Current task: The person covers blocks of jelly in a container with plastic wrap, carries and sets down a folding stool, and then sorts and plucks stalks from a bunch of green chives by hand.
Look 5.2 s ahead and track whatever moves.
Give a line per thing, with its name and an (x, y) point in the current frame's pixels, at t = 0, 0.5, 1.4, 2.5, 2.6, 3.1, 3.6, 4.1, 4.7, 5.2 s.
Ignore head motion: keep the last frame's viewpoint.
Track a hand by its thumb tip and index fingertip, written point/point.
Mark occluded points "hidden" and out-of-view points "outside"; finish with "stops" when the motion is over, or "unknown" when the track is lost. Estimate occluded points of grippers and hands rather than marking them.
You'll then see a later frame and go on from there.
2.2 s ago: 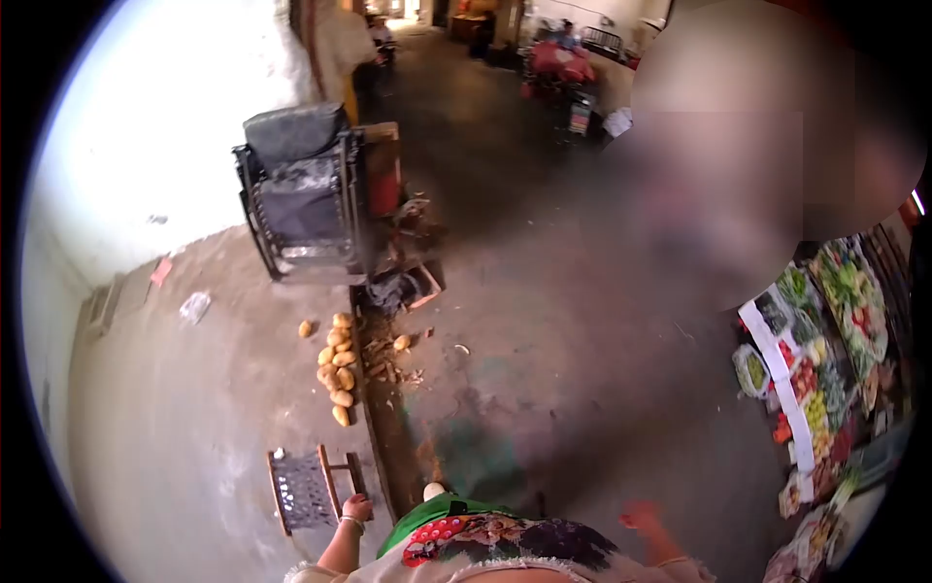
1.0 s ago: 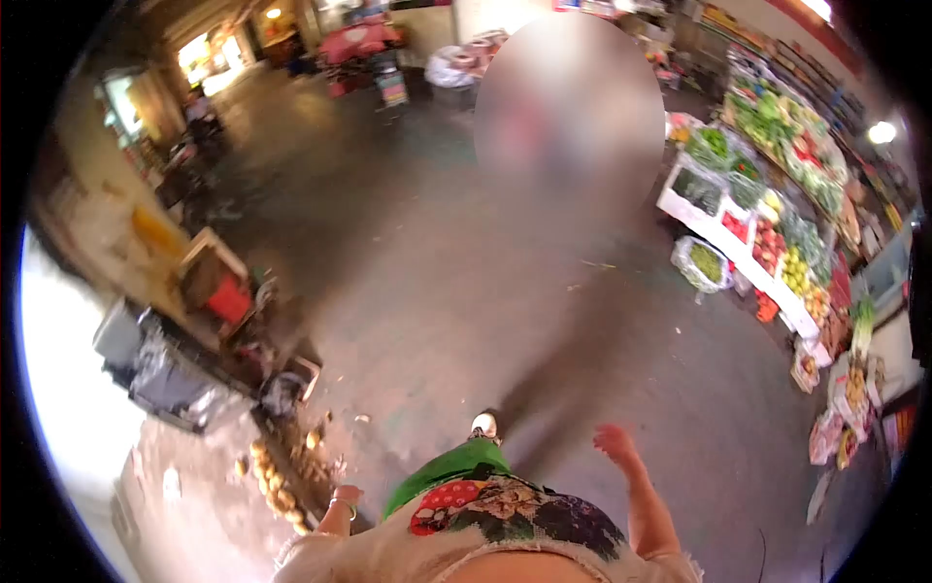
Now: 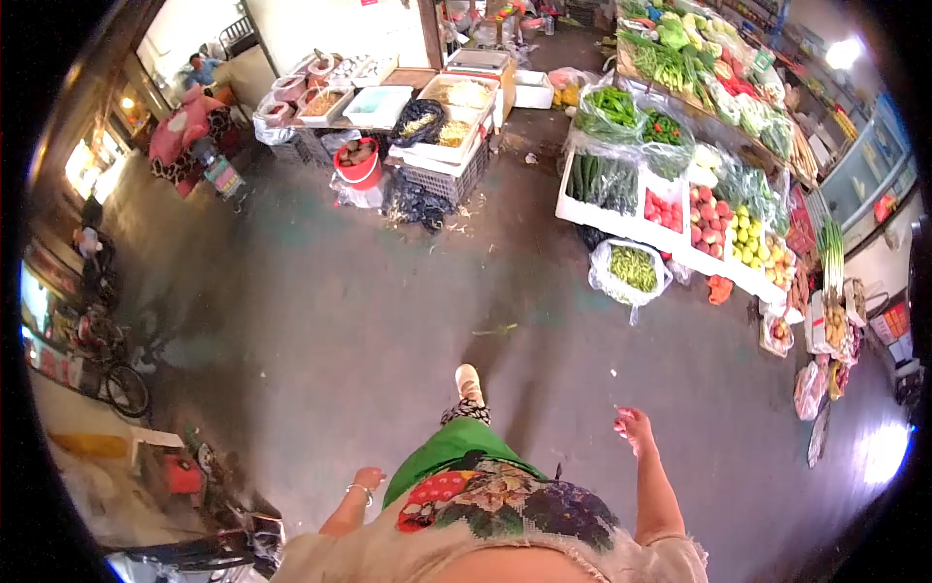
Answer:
left hand: (383, 476)/(380, 478) (393, 287)/(389, 288) (449, 209)/(445, 213) (521, 64)/(518, 69) (523, 57)/(521, 62) (515, 51)/(513, 55) (502, 33)/(501, 36) (526, 21)/(524, 23) (543, 7)/(542, 10) (561, 4)/(562, 6)
right hand: (618, 420)/(617, 413) (582, 362)/(581, 360) (585, 134)/(581, 135) (590, 69)/(589, 71) (594, 63)/(593, 66) (586, 46)/(585, 49) (587, 51)/(587, 55) (585, 48)/(583, 51) (589, 29)/(590, 33) (572, 20)/(574, 24)

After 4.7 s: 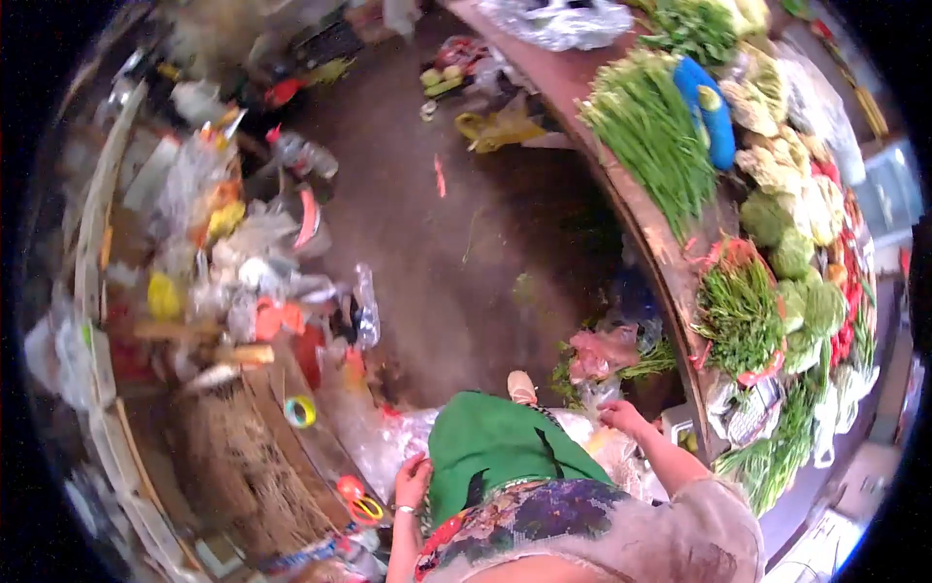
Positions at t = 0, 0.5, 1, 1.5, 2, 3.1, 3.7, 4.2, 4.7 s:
round white hand fan: (499, 460) (499, 460) (499, 460) (499, 460) (499, 460) (499, 449) (381, 529) (403, 535) (403, 535)
camouflage cloth: (432, 515) (432, 515) (432, 515) (432, 515) (432, 515) (432, 515) (432, 515) (432, 515) (417, 496)
left hand: (428, 464)/(423, 453) (399, 321)/(404, 310) (513, 378)/(524, 369) (528, 368)/(536, 364) (609, 390)/(612, 377) (526, 448)/(536, 454) (530, 452)/(536, 457) (528, 448)/(533, 452) (516, 448)/(521, 452)
right hand: (601, 415)/(597, 408) (554, 455)/(559, 446) (481, 487)/(484, 480) (472, 489)/(474, 485) (503, 459)/(504, 455) (497, 463)/(498, 466) (382, 553)/(378, 561) (475, 464)/(475, 474) (454, 450)/(452, 452)

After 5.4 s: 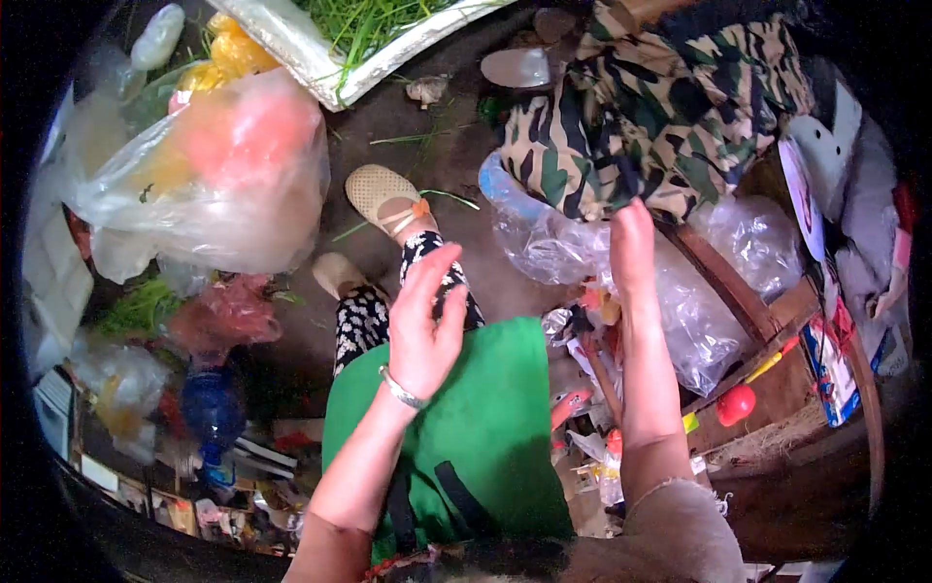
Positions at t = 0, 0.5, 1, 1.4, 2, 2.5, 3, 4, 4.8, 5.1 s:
camouflage cloth: (648, 124) (684, 129) (687, 131) (684, 125) (681, 129) (699, 110) (702, 97) (747, 128) (706, 123) (689, 205)
wooden folding stool: (655, 9) (655, 9) (655, 9) (655, 9) (655, 9) (655, 9) (655, 9) (655, 9) (655, 9) (699, 76)
left hand: (458, 293)/(457, 252) (625, 180)/(607, 159) (599, 142)/(591, 141) (620, 196)/(620, 151) (587, 217)/(610, 179) (627, 239)/(658, 210) (622, 134)/(606, 142) (618, 290)/(635, 219) (437, 313)/(441, 287) (424, 311)/(428, 287)
right hand: (614, 206)/(603, 196) (624, 183)/(586, 166) (599, 211)/(611, 189) (630, 156)/(620, 155) (645, 170)/(620, 161) (648, 168)/(619, 154) (674, 180)/(616, 143) (848, 175)/(835, 161) (736, 130)/(722, 63) (739, 205)/(712, 121)

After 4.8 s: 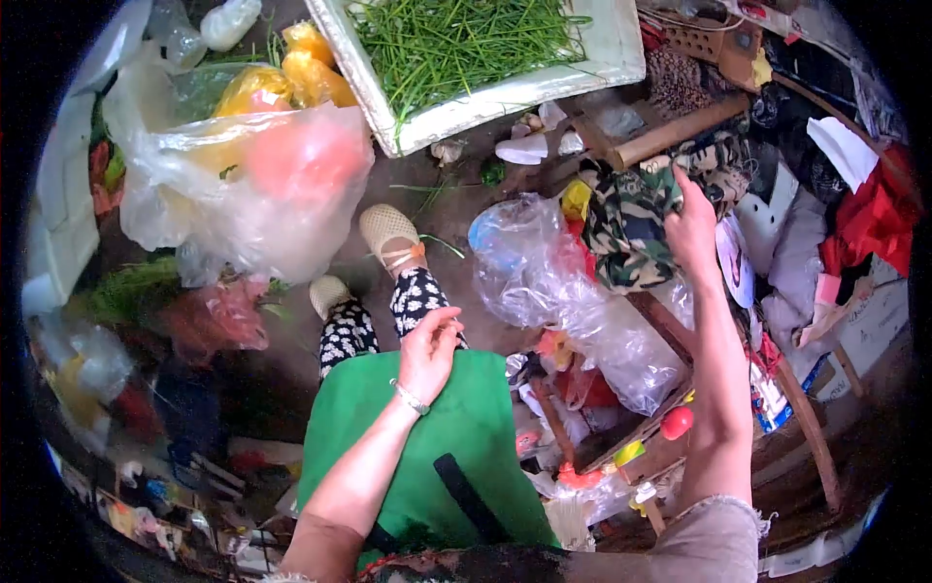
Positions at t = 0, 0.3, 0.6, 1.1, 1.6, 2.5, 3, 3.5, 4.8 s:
camouflage cloth: (655, 211) (638, 260) (584, 257) (584, 257) (584, 257) hidden hidden hidden hidden
wooden folding stool: (680, 131) (657, 176) (599, 174) (596, 168) (595, 164) hidden hidden hidden hidden
large clear plastic bag of colored bags: (248, 182) (248, 182) (248, 182) (248, 182) (248, 182) (248, 182) (248, 182) (258, 247) (282, 296)
crumpled yellow plastic bag: (313, 70) (313, 70) (313, 70) (313, 70) (313, 70) (313, 70) (313, 70) (308, 88) (215, 271)
small wadded white plastic bag: (230, 22) (230, 22) (230, 22) (230, 22) (230, 22) (230, 22) (230, 22) (230, 22) (249, 47)
left hand: (450, 329)/(455, 310) (441, 327)/(445, 309) (442, 322)/(447, 306) (396, 345)/(398, 322) (336, 297)/(335, 277) (179, 416)/(161, 398) (175, 387)/(148, 372) (225, 401)/(217, 391) (288, 458)/(261, 447)
right hand: (677, 213)/(675, 166) (672, 262)/(659, 210) (554, 287)/(592, 218) (541, 141)/(538, 116) (531, 123)/(532, 115) (475, 128)/(474, 120) (208, 136)/(193, 134) (258, 128)/(229, 113) (257, 51)/(246, 19)

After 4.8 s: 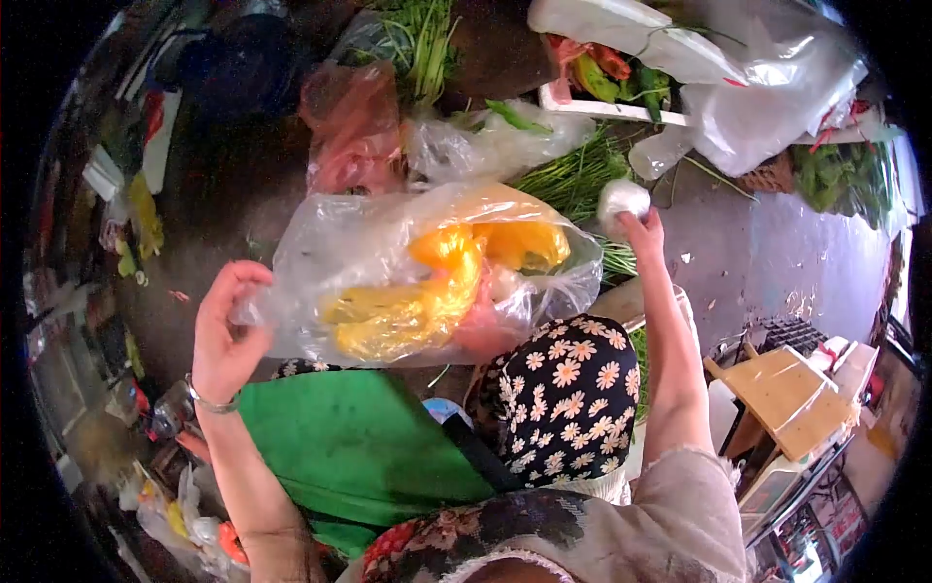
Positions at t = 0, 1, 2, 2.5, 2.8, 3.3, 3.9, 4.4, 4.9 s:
large clear plastic bag of colored bags: (422, 274) (349, 269) (261, 288) (213, 329) (206, 324) (203, 294) (215, 301) (214, 303) (211, 294)
crumpled yellow plastic bag: (502, 245) (382, 258) (275, 276) (199, 331) (181, 320) (186, 278) (192, 280) (192, 276) (194, 266)
small wadded white plastic bag: (623, 206) (671, 235) (502, 319) outside outside outside stops
clear plastic bag with vegetable scraps: (488, 143) (567, 178) (453, 218) (373, 50) outside (335, 31) stops
crumpled pink plastic bag: (352, 128) (352, 128) (352, 128) (352, 128) (352, 128) (349, 130) (391, 37) (439, 15) (394, 141)
left hand: (258, 324)/(267, 279) (155, 313)/(177, 286) (107, 383)/(110, 370) (108, 394)/(109, 380) (109, 393)/(109, 377) (103, 372)/(103, 355) (120, 378)/(120, 362) (114, 377)/(117, 359) (112, 370)/(114, 354)
right hand: (622, 221)/(651, 209) (695, 230)/(681, 182) (551, 212)/(531, 168) outside outside (340, 164)/(350, 83) (394, 1)/(392, 2) (410, 57)/(393, 16) (383, 186)/(390, 184)

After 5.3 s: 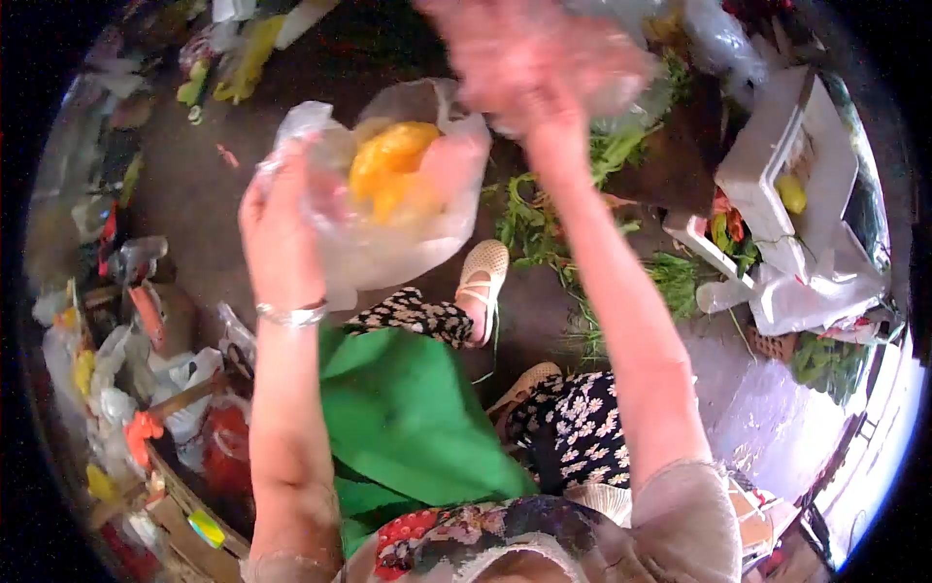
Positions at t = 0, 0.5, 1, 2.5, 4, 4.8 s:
large clear plastic bag of colored bags: (386, 187) (380, 227) (346, 296) (282, 412) (293, 544) (301, 424)
crumpled yellow plastic bag: (390, 157) (373, 187) (326, 260) (269, 382) (305, 527) (318, 398)
crumpled pink plastic bag: (532, 55) (354, 300) (230, 501) hidden hidden hidden
left hand: (293, 150)/(314, 139) (252, 183)/(265, 173) (290, 341)/(271, 288) (340, 421)/(324, 404) (455, 418)/(473, 395) (394, 418)/(398, 406)
right hand: (513, 102)/(512, 83) (439, 268)/(429, 255) (405, 322)/(410, 311) (699, 408)/(700, 387) (667, 452)/(675, 440) unknown

